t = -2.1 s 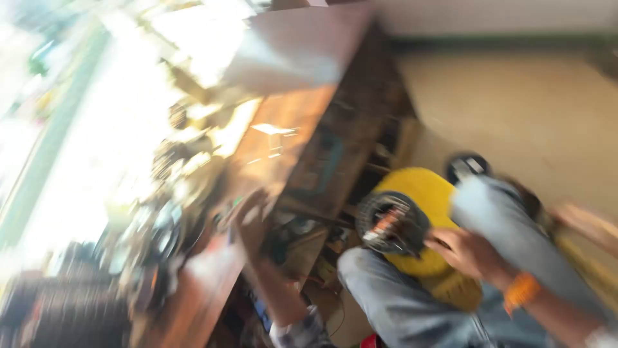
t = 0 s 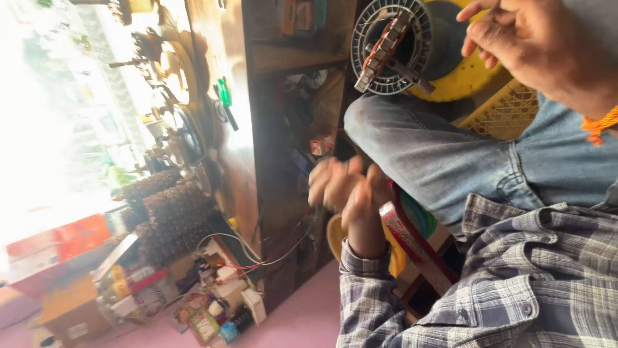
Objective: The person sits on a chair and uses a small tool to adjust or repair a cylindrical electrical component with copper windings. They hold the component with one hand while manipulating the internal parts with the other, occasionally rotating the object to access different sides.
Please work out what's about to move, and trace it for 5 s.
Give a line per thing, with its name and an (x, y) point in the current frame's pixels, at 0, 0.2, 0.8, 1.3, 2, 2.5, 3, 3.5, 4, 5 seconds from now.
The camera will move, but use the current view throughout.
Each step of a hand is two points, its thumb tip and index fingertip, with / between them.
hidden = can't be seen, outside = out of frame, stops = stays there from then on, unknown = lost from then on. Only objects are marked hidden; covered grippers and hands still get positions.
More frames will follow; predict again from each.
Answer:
motor stator with copper windings: (383, 50) (383, 50) (391, 47) (396, 39) (402, 34) (406, 29) (405, 30) (412, 25) (418, 18) (416, 20)
left hand: (368, 175)/(358, 188) (388, 100)/(380, 90) (397, 86)/(380, 70) (403, 74)/(384, 55) (404, 65)/(384, 39) (422, 69)/(432, 48) (418, 66)/(416, 61) (424, 42)/(421, 47) (425, 36)/(429, 33) (420, 37)/(425, 35)
right hand: (473, 29)/(464, 23) (475, 42)/(470, 42) (486, 21)/(481, 18) (433, 35)/(433, 20) (425, 57)/(431, 43) (454, 43)/(455, 38) (455, 44)/(457, 38) outside outside (449, 33)/(444, 34)

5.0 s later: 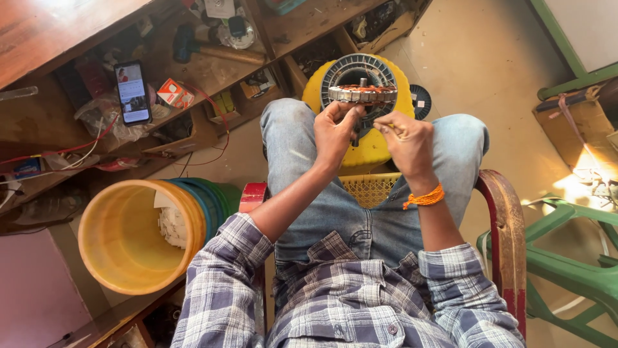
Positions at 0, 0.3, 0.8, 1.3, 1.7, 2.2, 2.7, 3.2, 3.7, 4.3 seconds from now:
left hand: (358, 108)/(359, 109) (360, 133)/(376, 119) (356, 116)/(358, 110) (361, 109)/(364, 109) (355, 109)/(356, 111) (366, 109)/(372, 75) (366, 109)/(382, 85) (346, 126)/(361, 116) (357, 104)/(345, 109) (365, 111)/(361, 96)
right hand: (378, 124)/(377, 121) (366, 138)/(370, 133) (369, 94)/(373, 93) (376, 71)/(377, 69) (405, 86)/(409, 83) (387, 99)/(389, 97) (368, 120)/(369, 117) (367, 140)/(369, 136) (368, 76)/(370, 77) (373, 69)/(374, 67)

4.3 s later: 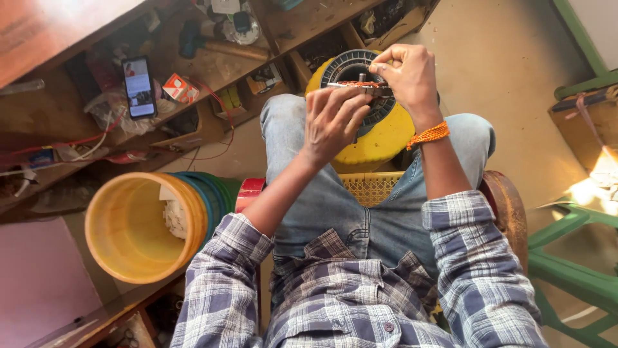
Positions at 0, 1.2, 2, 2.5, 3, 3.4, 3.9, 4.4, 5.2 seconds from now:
left hand: (364, 108)/(360, 93) (347, 114)/(367, 104) (358, 118)/(361, 111) (363, 111)/(357, 108) (358, 101)/(349, 101) (361, 101)/(354, 103) (368, 106)/(362, 109) (370, 109)/(379, 59) (341, 114)/(357, 109)
right hand: (375, 65)/(377, 64) (358, 117)/(360, 117) (388, 122)/(392, 119) (410, 95)/(411, 92) (392, 47)/(394, 46) (387, 36)/(388, 37) (423, 66)/(426, 62) (413, 99)/(415, 94) (350, 128)/(352, 124)

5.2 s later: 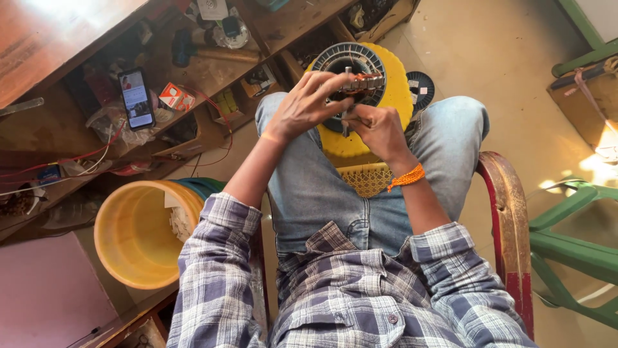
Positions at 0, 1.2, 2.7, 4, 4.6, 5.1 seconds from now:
left hand: (334, 108)/(349, 101) (362, 100)/(365, 55) (351, 101)/(343, 103) (353, 100)/(347, 100) (353, 106)/(349, 104) (357, 94)/(357, 99)
right hand: (344, 121)/(346, 117) (388, 79)/(391, 76) (369, 73)/(370, 70) (364, 107)/(366, 103) (372, 93)/(375, 89) (377, 63)/(378, 61)

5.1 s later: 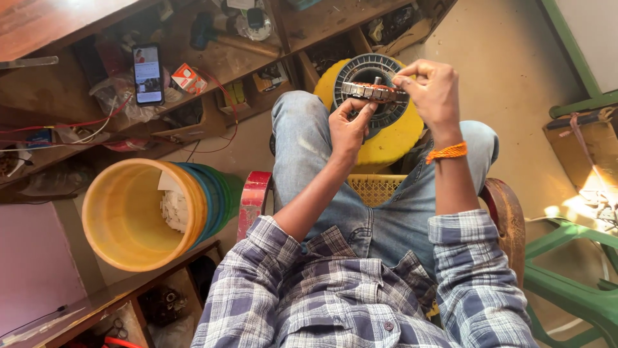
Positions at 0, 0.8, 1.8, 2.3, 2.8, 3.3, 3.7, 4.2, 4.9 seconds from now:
left hand: (373, 105)/(371, 109) (374, 107)/(371, 107) (375, 123)/(379, 116) (371, 104)/(366, 105) (381, 113)/(397, 65) (374, 108)/(381, 81) (368, 104)/(388, 90) (360, 108)/(384, 94) (359, 113)/(361, 110)
right hand: (398, 77)/(399, 76) (389, 115)/(389, 112) (381, 125)/(383, 122) (383, 69)/(384, 68) (403, 91)/(408, 89) (385, 112)/(390, 107) (382, 115)/(381, 117) (387, 112)/(388, 118) (374, 120)/(375, 119)

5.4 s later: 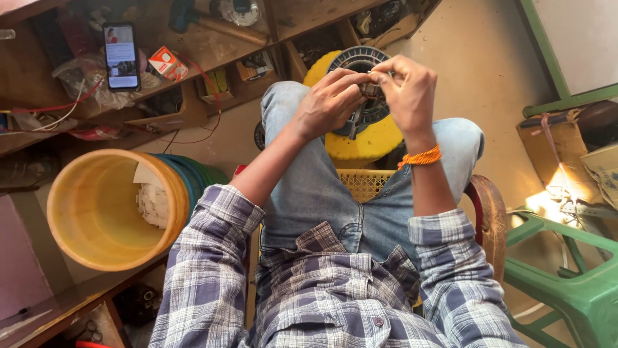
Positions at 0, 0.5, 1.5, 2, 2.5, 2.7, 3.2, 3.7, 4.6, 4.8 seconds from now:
left hand: (363, 102)/(359, 93) (373, 106)/(379, 79) (367, 105)/(376, 79) (357, 112)/(365, 106) (360, 101)/(352, 101) (364, 101)/(357, 99) (375, 107)/(387, 73) (373, 109)/(377, 85) (358, 108)/(385, 84) (349, 111)/(374, 103)
right hand: (377, 72)/(378, 70) (393, 76)/(396, 72) (373, 119)/(374, 116) (382, 122)/(387, 117) (375, 65)/(374, 66) (389, 67)/(389, 66) (386, 102)/(390, 101) (385, 105)/(388, 104) (366, 113)/(368, 114) (367, 114)/(368, 111)

